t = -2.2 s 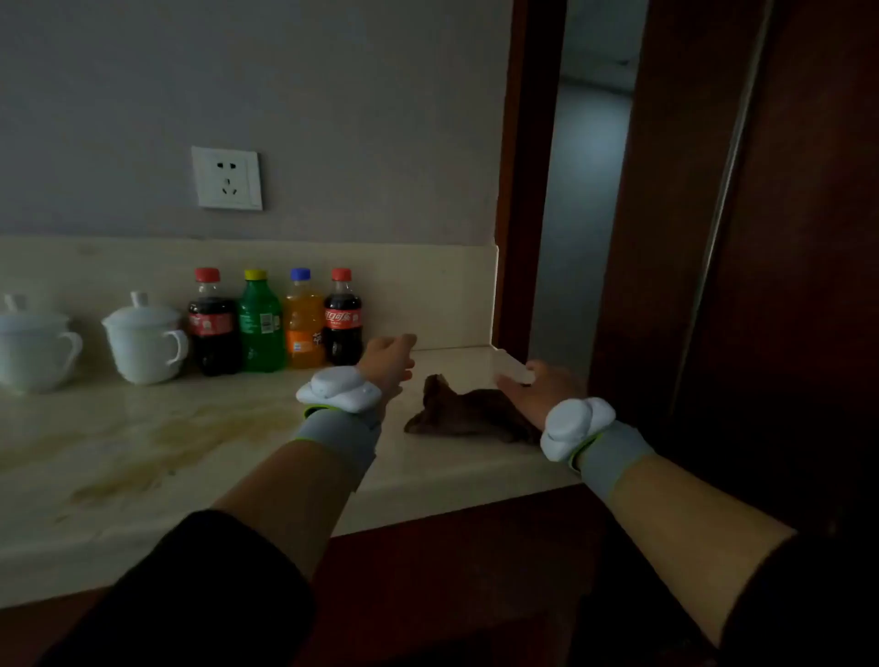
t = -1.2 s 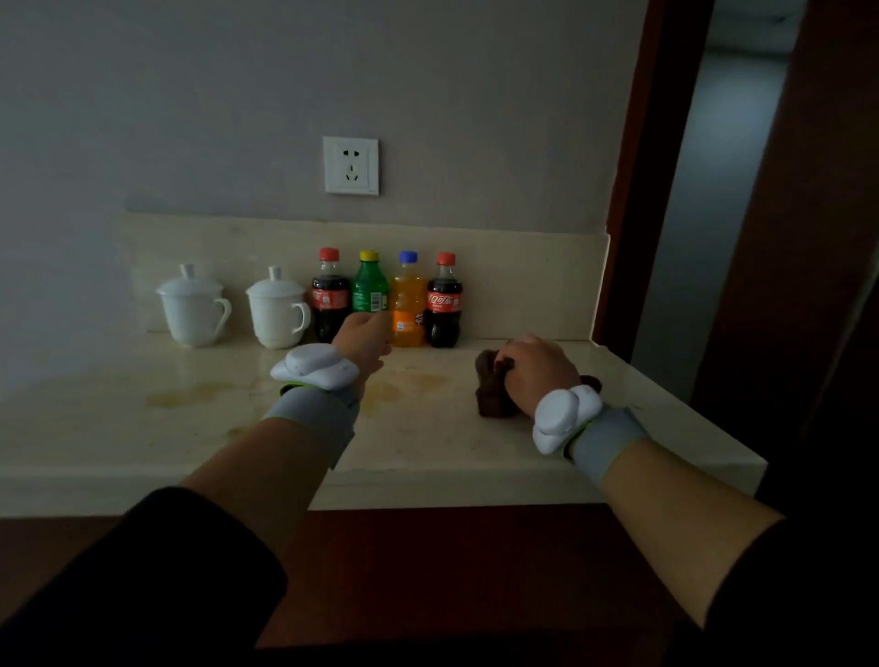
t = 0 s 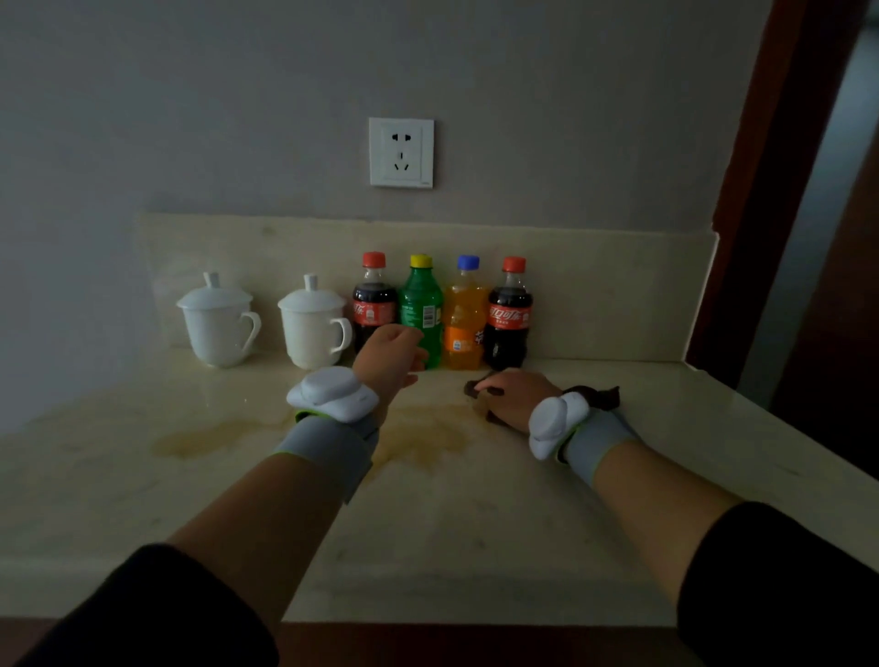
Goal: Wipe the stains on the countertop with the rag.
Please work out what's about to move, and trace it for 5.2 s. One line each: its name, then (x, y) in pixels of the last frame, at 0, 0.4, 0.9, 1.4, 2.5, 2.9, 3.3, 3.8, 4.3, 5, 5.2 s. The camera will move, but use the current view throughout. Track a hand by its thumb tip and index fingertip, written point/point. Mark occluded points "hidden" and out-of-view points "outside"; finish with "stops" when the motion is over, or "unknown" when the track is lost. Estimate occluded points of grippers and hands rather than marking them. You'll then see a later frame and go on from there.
dark brown rag: (543, 399) (525, 439) (505, 407) (504, 414) (458, 426) (444, 412) (409, 465) (410, 429) (404, 414) (381, 426) (363, 460)
left hand: (419, 332)/(428, 337) (436, 333)/(448, 344) (385, 349)/(396, 355) (368, 345)/(379, 347) (340, 351)/(354, 353) (301, 353)/(308, 363) (294, 362)/(299, 374) (264, 353)/(281, 350) (240, 357)/(251, 354) (210, 357)/(227, 356) (203, 359)/(218, 357)
right hand: (477, 398)/(485, 400) (469, 446)/(447, 432) (439, 406)/(448, 411) (435, 412)/(432, 411) (391, 432)/(381, 425) (367, 413)/(386, 420) (337, 459)/(333, 447) (336, 425)/(343, 417) (328, 413)/(348, 415) (289, 434)/(312, 435) (283, 464)/(277, 452)

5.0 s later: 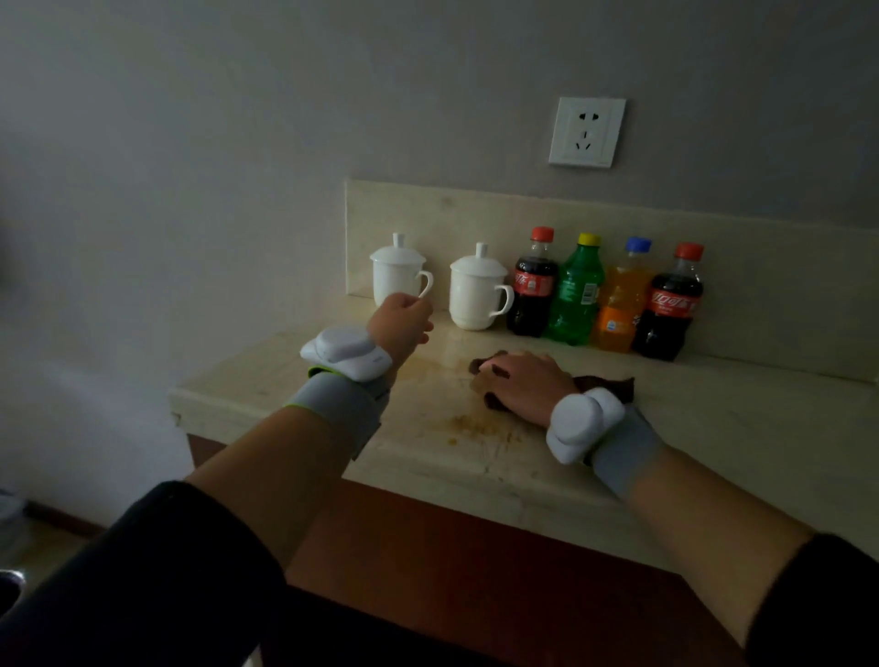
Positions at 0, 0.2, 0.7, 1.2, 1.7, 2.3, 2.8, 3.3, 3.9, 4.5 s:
dark brown rag: (549, 385) (539, 410) (531, 402) (535, 409) (594, 429) (565, 408) (497, 396) (487, 381) (439, 379) (412, 376)
left hand: (427, 301)/(431, 304) (417, 303)/(421, 304) (388, 285)/(392, 289) (380, 294)/(390, 294) (378, 296)/(385, 293) (394, 294)/(403, 293) (391, 302)/(397, 300) (375, 295)/(376, 292) (353, 292)/(355, 286) (345, 292)/(351, 288)
right hand: (473, 376)/(482, 383) (475, 398)/(461, 389) (466, 380)/(470, 377) (468, 373)/(482, 379) (513, 395)/(524, 386) (495, 380)/(505, 379) (436, 385)/(438, 379) (429, 366)/(431, 363) (382, 368)/(385, 363) (353, 363)/(359, 360)

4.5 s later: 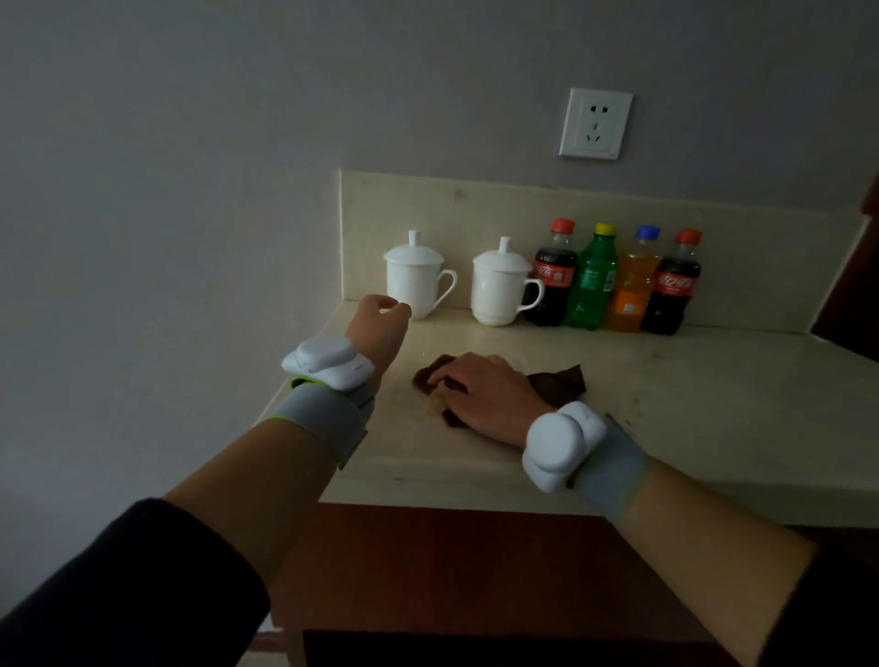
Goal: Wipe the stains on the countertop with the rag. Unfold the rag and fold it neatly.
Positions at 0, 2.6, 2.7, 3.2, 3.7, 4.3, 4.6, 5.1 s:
dark brown rag: (497, 388) (483, 326) (484, 321) (469, 313) (485, 367) (498, 409) (504, 412) (486, 408)
left hand: (403, 305)/(393, 299) (364, 284)/(364, 290) (356, 266)/(355, 272) (382, 98)/(384, 149) (391, 214)/(387, 226) (392, 364)/(392, 363) (406, 389)/(389, 423) (359, 382)/(352, 358)
right hand: (434, 384)/(424, 377) (593, 140)/(582, 167) (584, 158)/(563, 175) (644, 142)/(648, 129) (579, 281)/(585, 249) (600, 342)/(610, 329) (612, 366)/(593, 381) (558, 350)/(537, 336)

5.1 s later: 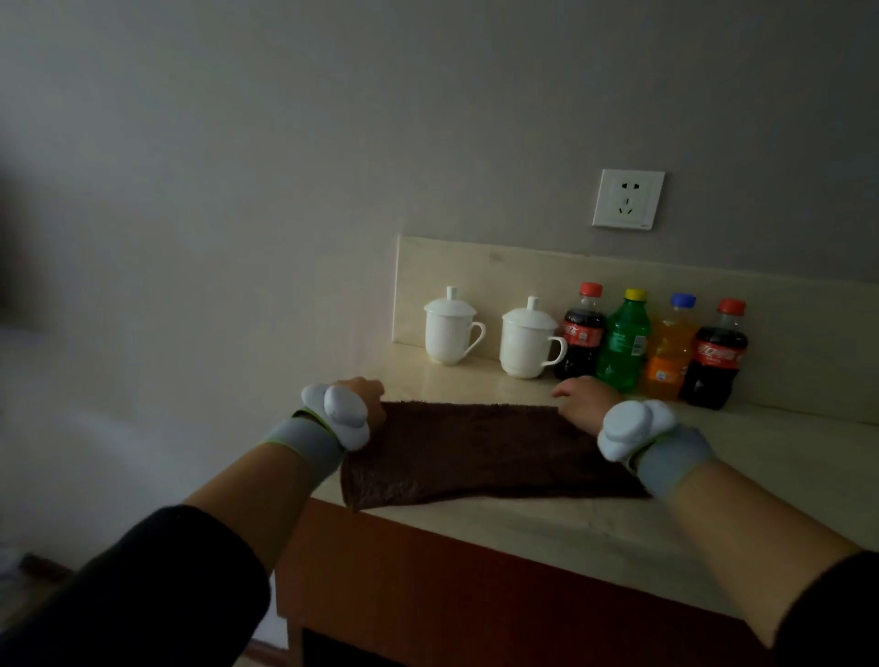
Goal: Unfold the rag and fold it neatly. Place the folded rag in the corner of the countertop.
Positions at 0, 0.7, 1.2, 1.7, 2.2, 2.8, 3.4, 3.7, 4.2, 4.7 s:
dark brown rag: (488, 451) (498, 424) (499, 447) (485, 441) (419, 429) (462, 431) (782, 465) (858, 466) (874, 442) (867, 429)
left hand: (374, 408)/(377, 388) (405, 354)/(402, 356) (397, 408)/(388, 420) (387, 386)/(382, 387) (337, 356)/(330, 372) (423, 392)/(411, 397) (728, 425)/(730, 438) (795, 424)/(800, 437) (821, 404)/(823, 418) (832, 387)/(805, 382)
right hand: (565, 405)/(552, 391) (600, 397)/(594, 390) (601, 452)/(613, 469) (600, 421)/(613, 435) (352, 372)/(382, 356) (495, 410)/(506, 434) (871, 462)/(869, 486) outside outside outside

